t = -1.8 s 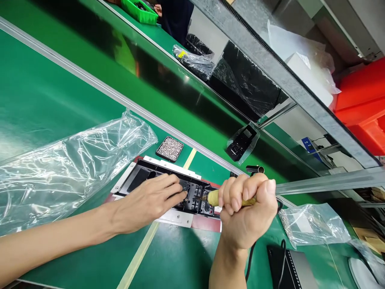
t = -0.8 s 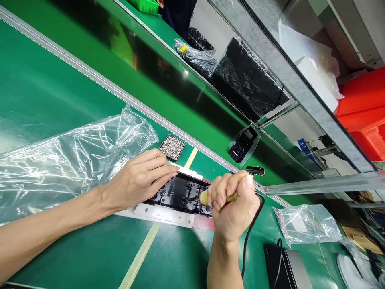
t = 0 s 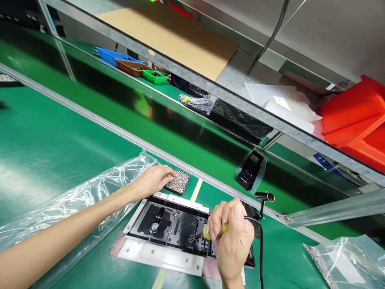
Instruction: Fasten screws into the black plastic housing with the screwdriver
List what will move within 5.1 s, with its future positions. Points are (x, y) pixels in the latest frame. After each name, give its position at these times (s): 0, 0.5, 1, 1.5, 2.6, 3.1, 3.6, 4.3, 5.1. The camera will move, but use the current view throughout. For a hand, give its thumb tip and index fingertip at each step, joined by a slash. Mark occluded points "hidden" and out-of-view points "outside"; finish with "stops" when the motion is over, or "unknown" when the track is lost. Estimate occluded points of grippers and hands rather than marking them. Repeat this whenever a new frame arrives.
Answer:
long clear plastic bag: (75, 209) (75, 209) (75, 209) (75, 209) (75, 209) (75, 209) (85, 207) (83, 199) (108, 192)
left hand: (172, 175)/(174, 177) (180, 176)/(177, 180) (180, 179)/(180, 184) (198, 217)/(196, 223) (189, 222)/(191, 226) (184, 197)/(190, 200) (143, 178)/(145, 166) (162, 168)/(162, 167) (172, 205)/(169, 211)

